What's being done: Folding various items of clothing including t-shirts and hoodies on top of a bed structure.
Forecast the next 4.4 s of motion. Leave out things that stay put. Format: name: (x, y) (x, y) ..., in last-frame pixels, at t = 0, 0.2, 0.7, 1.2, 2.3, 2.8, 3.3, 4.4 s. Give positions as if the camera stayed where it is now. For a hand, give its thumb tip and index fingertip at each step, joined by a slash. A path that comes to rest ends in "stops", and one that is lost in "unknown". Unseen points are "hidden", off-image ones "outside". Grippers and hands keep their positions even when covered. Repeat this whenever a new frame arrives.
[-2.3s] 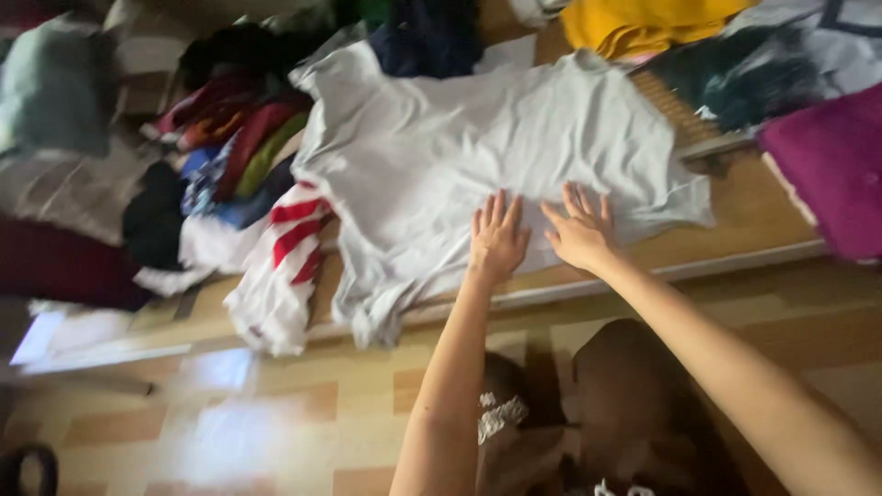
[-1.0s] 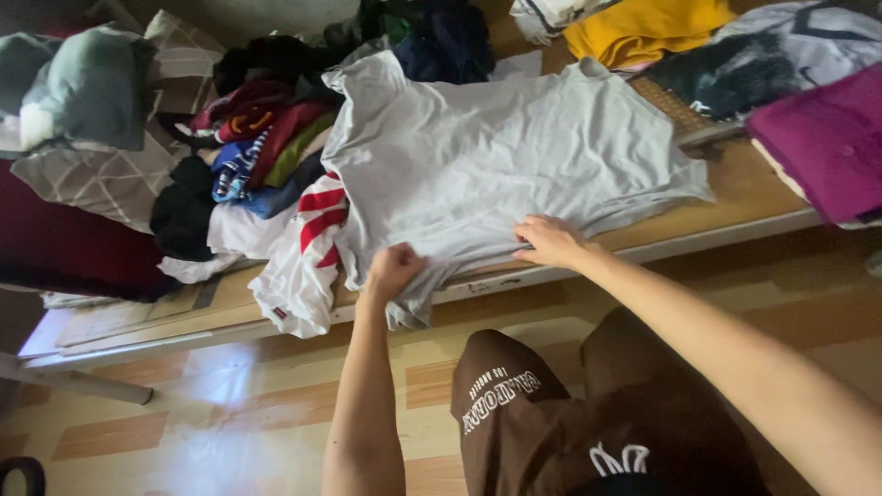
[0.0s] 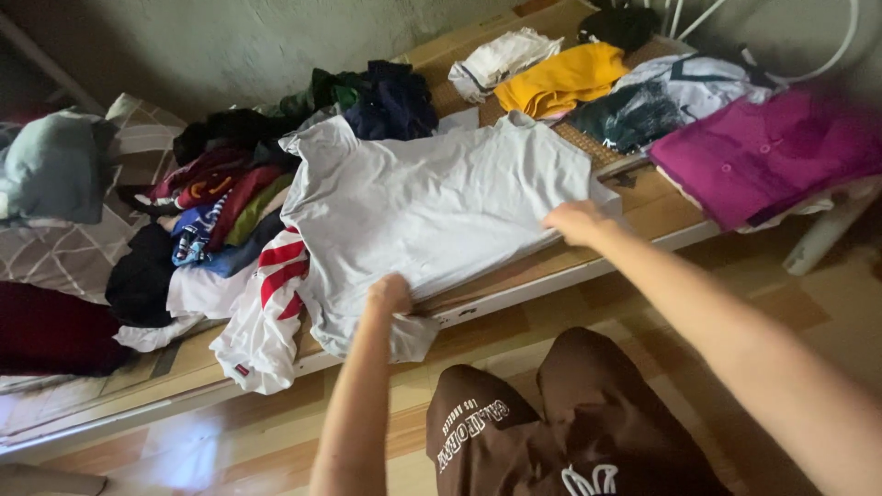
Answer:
light gray t-shirt with pink and black print: (441, 214) (441, 208) (426, 216) (436, 206) (444, 208) (436, 200) (435, 213) (459, 200)
left hand: (403, 301)/(391, 304) (370, 298)/(364, 301) (334, 275)/(330, 269) (332, 253)/(335, 276) (354, 266)/(331, 264) (305, 230)/(314, 226) (346, 263)/(330, 253) (345, 260)/(327, 269)
right hand: (565, 233)/(547, 230) (602, 218)/(598, 215) (568, 178)/(566, 179) (564, 175)/(571, 145) (582, 186)/(601, 182) (596, 141)/(590, 150) (581, 185)/(593, 166) (387, 251)/(380, 246)

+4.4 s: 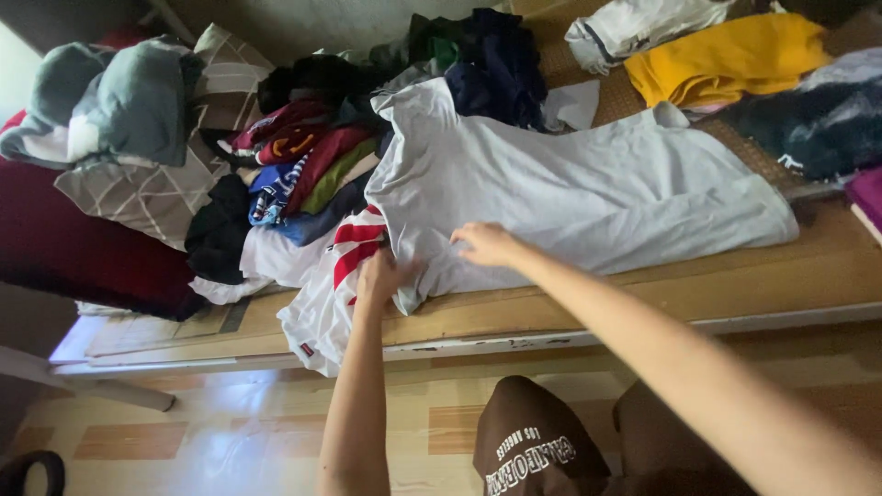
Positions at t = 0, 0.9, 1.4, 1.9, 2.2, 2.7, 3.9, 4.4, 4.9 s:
light gray t-shirt with pink and black print: (551, 204) (541, 195) (513, 205) (513, 210) (528, 226) (529, 219) (577, 229) stops
left hand: (410, 254)/(389, 259) (425, 254)/(427, 221) (419, 239)/(415, 232) (415, 221)/(428, 208) (451, 175)/(464, 164) (450, 160)/(446, 144) (433, 258)/(423, 237) (403, 257)/(403, 241) (394, 258)/(410, 227)
right hand: (459, 253)/(451, 245) (521, 245)/(512, 228) (627, 223)/(627, 201) (679, 174)/(671, 164) (629, 154)/(616, 144) (627, 135)/(628, 139) (542, 246)/(517, 229) (427, 279)/(432, 235) (422, 234)/(413, 225)

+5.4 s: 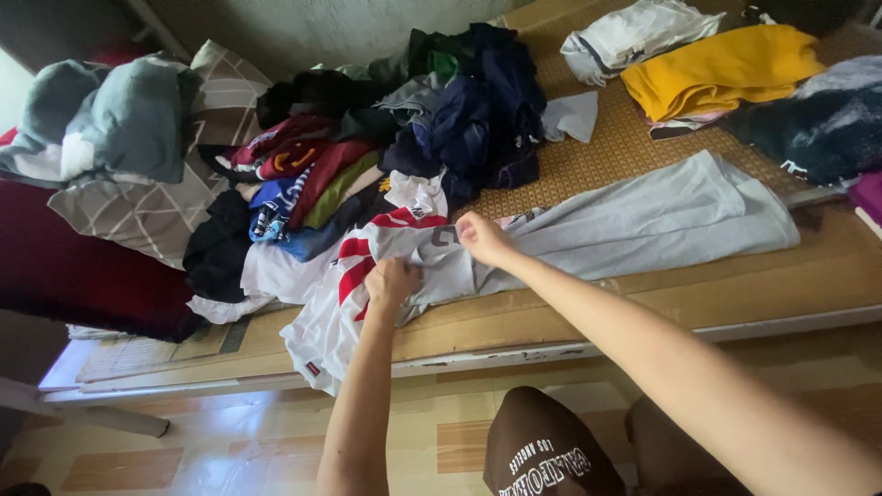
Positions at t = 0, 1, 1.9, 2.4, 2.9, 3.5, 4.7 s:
light gray t-shirt with pink and black print: (593, 237) (592, 237) (546, 246) (558, 242) (552, 241) (531, 249) (517, 252)
left hand: (418, 271)/(408, 273) (450, 256)/(428, 235) (598, 231)/(596, 223) (607, 229)/(607, 227) (641, 236)/(641, 234) (592, 207)/(605, 213) (572, 228)/(569, 237)
right hand: (459, 239)/(458, 227) (450, 264)/(456, 240) (696, 202)/(707, 189) (739, 191)/(736, 192) (752, 198)/(747, 199) (687, 209)/(714, 179) (638, 202)/(639, 206)

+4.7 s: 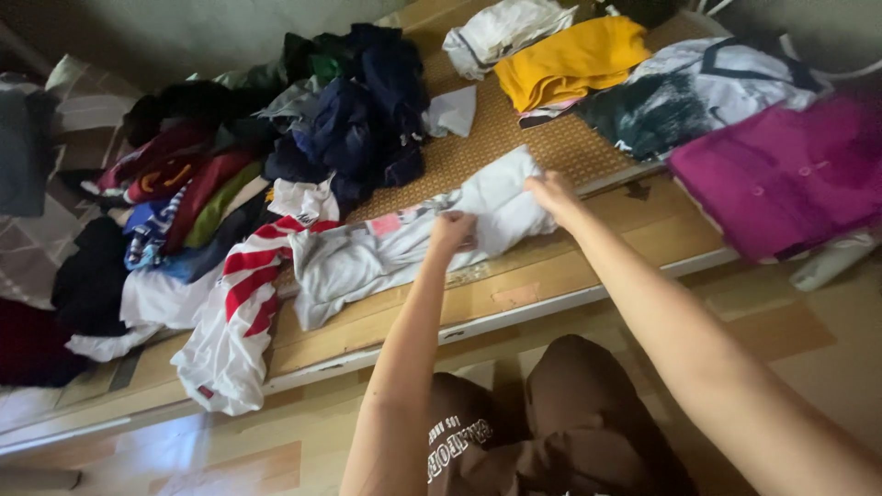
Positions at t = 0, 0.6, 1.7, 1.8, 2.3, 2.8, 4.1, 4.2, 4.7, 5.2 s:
light gray t-shirt with pink and black print: (425, 245) (457, 228) (442, 193) (448, 170) (493, 201) (506, 195) (550, 192) (564, 188) (768, 161) (772, 86)
left hand: (474, 217)/(472, 225) (413, 183)/(452, 188) (372, 148)/(415, 149) (361, 145)/(406, 138) (468, 201)/(466, 215) (476, 163)/(487, 180) (513, 155)/(517, 171) (525, 142)/(527, 156) (787, 111)/(775, 95) (785, 67)/(784, 19)
right hand: (525, 186)/(529, 190) (449, 195)/(453, 196) (449, 175)/(424, 144) (450, 163)/(419, 159) (502, 219)/(502, 214) (536, 171)/(522, 181) (578, 150)/(564, 160) (594, 148)/(584, 152) (809, 143)/(803, 137) (799, 82)/(786, 74)

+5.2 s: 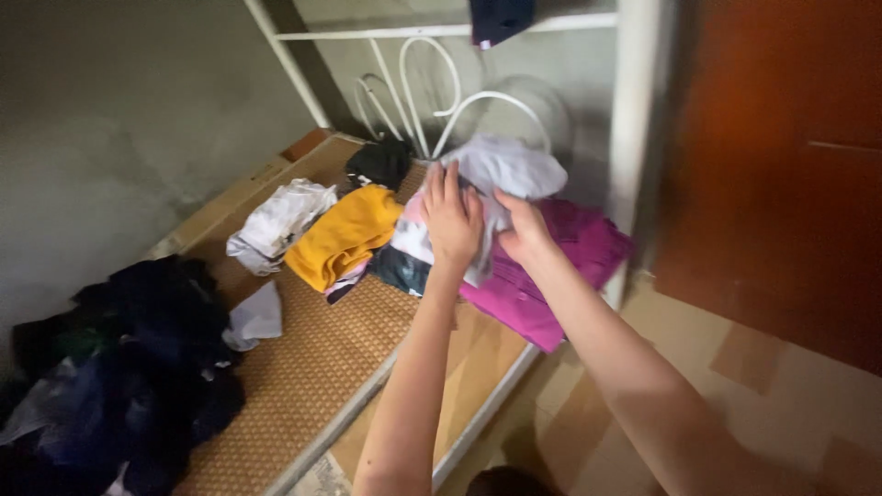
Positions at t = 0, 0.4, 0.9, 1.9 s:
light gray t-shirt with pink and black print: (480, 200) (443, 227) (446, 220) (442, 200)
left hand: (475, 190)/(454, 159) (433, 245)/(410, 225) (435, 238)/(414, 219) (381, 277)/(372, 251)
right hand: (496, 188)/(487, 183) (461, 227)/(463, 227) (467, 216)/(465, 216) (398, 254)/(423, 208)

